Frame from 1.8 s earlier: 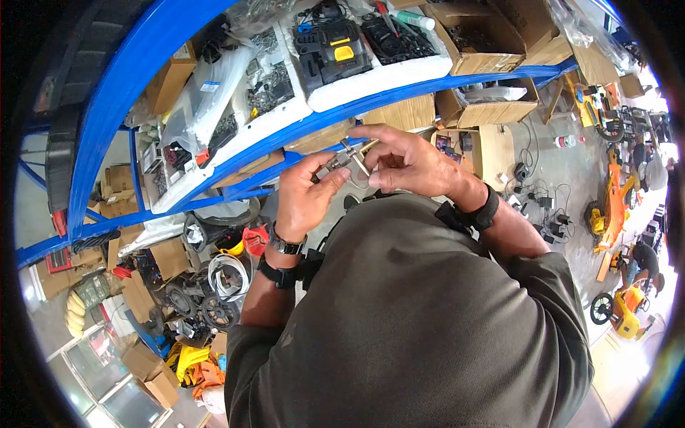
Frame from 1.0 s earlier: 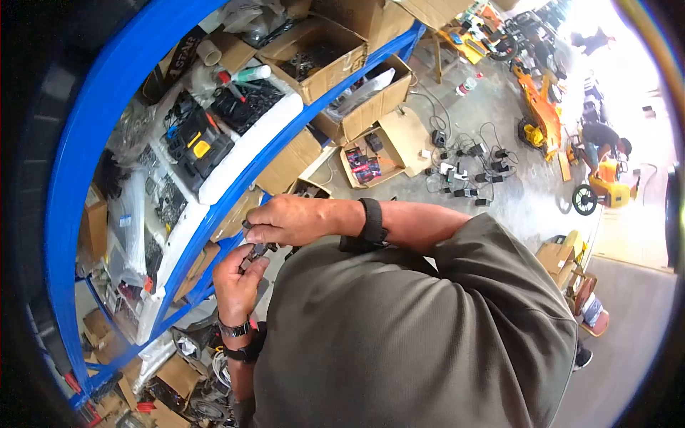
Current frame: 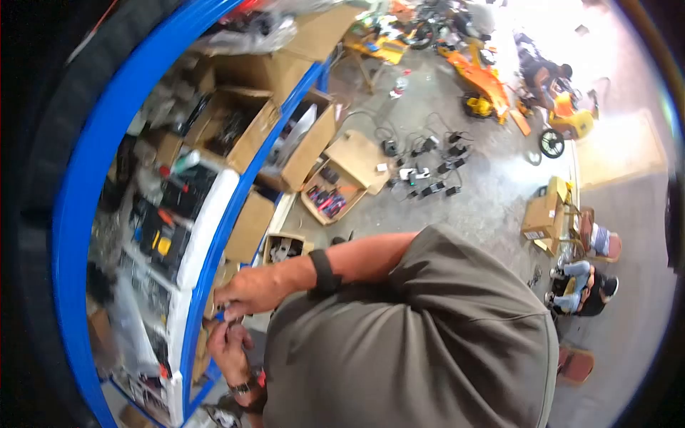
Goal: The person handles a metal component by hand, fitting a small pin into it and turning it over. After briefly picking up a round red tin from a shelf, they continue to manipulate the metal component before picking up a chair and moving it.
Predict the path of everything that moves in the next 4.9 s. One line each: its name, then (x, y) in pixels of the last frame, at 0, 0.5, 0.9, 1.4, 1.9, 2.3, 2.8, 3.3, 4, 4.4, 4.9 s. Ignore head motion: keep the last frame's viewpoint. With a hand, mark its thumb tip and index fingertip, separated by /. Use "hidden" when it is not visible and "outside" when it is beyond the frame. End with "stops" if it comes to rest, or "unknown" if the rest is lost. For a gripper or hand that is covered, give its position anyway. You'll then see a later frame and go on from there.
metal T-handle tap wrench: (224, 320) (236, 295) (242, 301) (234, 308) (233, 309) (224, 311) (218, 334) (245, 341) (315, 375) (324, 392) (296, 419)
left hand: (238, 326)/(241, 325) (243, 299)/(245, 296) (243, 305)/(247, 307) (248, 313)/(250, 310) (242, 319)/(245, 309) (235, 326)/(235, 319) (232, 348)/(243, 350) (263, 354)/(266, 353) (327, 378)/(336, 370) (334, 394)/(334, 391) (301, 419)/(301, 417)
right hand: (233, 318)/(226, 309) (250, 300)/(251, 293) (253, 311)/(245, 301) (249, 316)/(242, 308) (239, 310)/(222, 304) (225, 306)/(223, 303) (213, 325)/(211, 326) (236, 331)/(238, 332) (307, 377)/(307, 374) (315, 393)/(317, 390) (292, 419)/(294, 418)

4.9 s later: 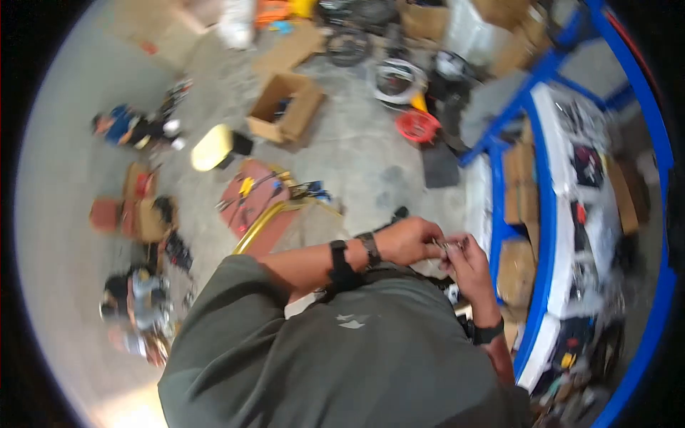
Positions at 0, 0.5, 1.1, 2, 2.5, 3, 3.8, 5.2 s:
metal T-handle tap wrench: (445, 244) (480, 173) (493, 169) (541, 193) (549, 209) (558, 273) (568, 284) (580, 306)
left hand: (442, 256)/(437, 245) (472, 175)/(478, 166) (482, 164)/(481, 164) (539, 183)/(542, 185) (543, 197)/(535, 205) (555, 259)/(545, 257) (557, 272)/(561, 278) (582, 300)/(573, 298)
right hand: (451, 247)/(446, 241) (498, 172)/(482, 170) (494, 183)/(495, 155) (538, 201)/(531, 199) (554, 213)/(572, 211) (562, 282)/(580, 280) (569, 301)/(578, 305) (567, 319)/(579, 316)

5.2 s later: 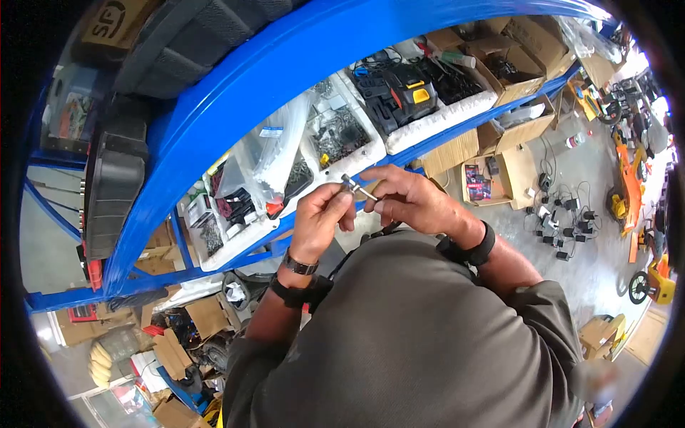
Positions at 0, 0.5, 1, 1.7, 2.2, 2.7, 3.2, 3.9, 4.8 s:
metal T-handle tap wrench: (354, 186) (346, 190) (349, 192) (357, 206) (358, 209) (347, 201) (343, 197) (346, 198) (383, 215)
left hand: (346, 192)/(353, 195) (341, 197)/(346, 193) (339, 202)/(349, 193) (346, 209)/(356, 204) (349, 215)/(358, 210) (337, 206)/(344, 197) (335, 203)/(341, 193) (347, 205)/(351, 203) (387, 221)/(385, 227)
right hand: (379, 207)/(365, 178) (369, 213)/(355, 188) (369, 218)/(354, 185) (373, 239)/(350, 184) (369, 236)/(350, 177) (367, 232)/(347, 179) (371, 213)/(349, 180) (368, 216)/(348, 185) (390, 207)/(388, 204)

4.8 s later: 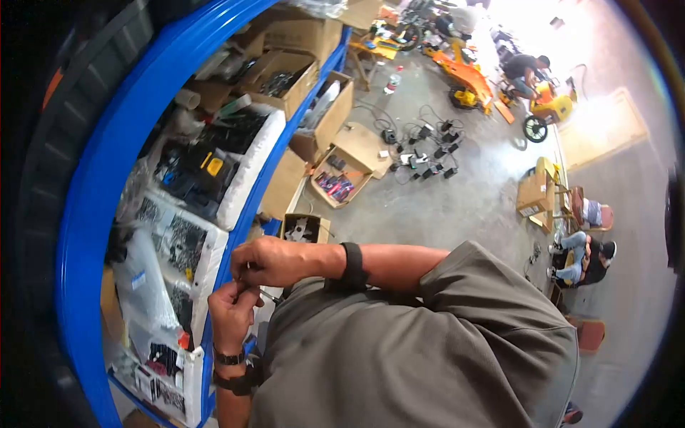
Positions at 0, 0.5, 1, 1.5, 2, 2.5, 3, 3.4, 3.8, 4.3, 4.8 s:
metal T-handle tap wrench: (248, 287) (254, 296) (224, 293) (225, 285) (224, 290) (214, 304) (224, 307) (217, 303) stops
left hand: (255, 289)/(259, 294) (248, 297)/(244, 292) (218, 289)/(220, 292) (233, 289)/(237, 294) (213, 294)/(220, 293) (205, 305)/(210, 305) (217, 307)/(226, 315) (207, 312)/(217, 306) (225, 314)/(210, 295) (225, 314)/(210, 299) (224, 312)/(215, 298)
right hand: (246, 277)/(244, 277) (253, 287)/(251, 292) (239, 304)/(226, 293) (227, 283)/(222, 279) (219, 280)/(222, 287) (228, 311)/(231, 308) (228, 314)/(226, 301) (213, 290)/(227, 293) (215, 295)/(207, 289) (225, 298)/(196, 284) (222, 292)/(191, 280)

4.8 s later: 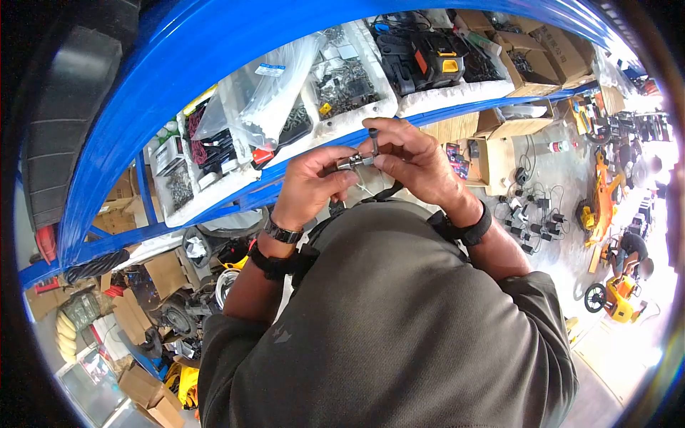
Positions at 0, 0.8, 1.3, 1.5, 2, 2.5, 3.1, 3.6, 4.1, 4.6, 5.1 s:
metal T-handle tap wrench: (358, 160) (370, 160) (366, 161) (361, 164) (354, 171) (359, 166) (371, 172) (364, 165) (353, 151) (379, 179) (377, 177)
left hand: (356, 176)/(357, 156) (358, 173)/(358, 157) (360, 174)/(359, 155) (356, 176)/(353, 157) (351, 181)/(348, 167) (343, 168)/(344, 165) (370, 186)/(368, 184) (360, 171)/(357, 165) (344, 157)/(346, 157) (371, 184)/(370, 190) (367, 181)/(366, 186)
right hand: (380, 161)/(367, 123) (388, 143)/(375, 128) (392, 144)/(371, 143) (386, 150)/(367, 151) (375, 174)/(357, 141) (375, 170)/(369, 151) (381, 178)/(368, 160) (379, 172)/(378, 171) (377, 180)/(374, 155) (387, 165)/(374, 157) (390, 162)/(384, 166)

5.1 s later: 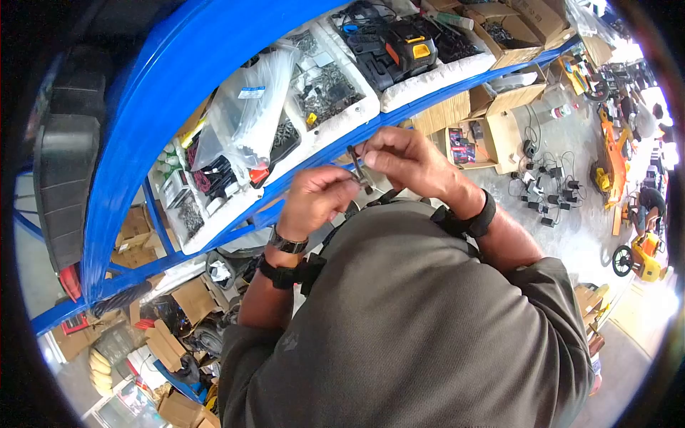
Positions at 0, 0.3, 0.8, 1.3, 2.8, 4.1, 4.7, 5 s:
metal T-handle tap wrench: (362, 177) (348, 165) (351, 171) (354, 177) (358, 182) (350, 175) (403, 204) (451, 236)
left hand: (354, 182)/(355, 186) (339, 169)/(344, 173) (342, 177)/(346, 180) (346, 182)/(349, 182) (353, 187)/(351, 186) (337, 184)/(338, 190) (394, 196)/(393, 198) (443, 235)/(439, 235)
right hand: (369, 159)/(366, 164) (368, 173)/(371, 191) (370, 159)/(369, 185) (380, 157)/(376, 184) (391, 160)/(389, 195) (356, 185)/(349, 159) (413, 228)/(413, 199) (465, 262)/(471, 224)

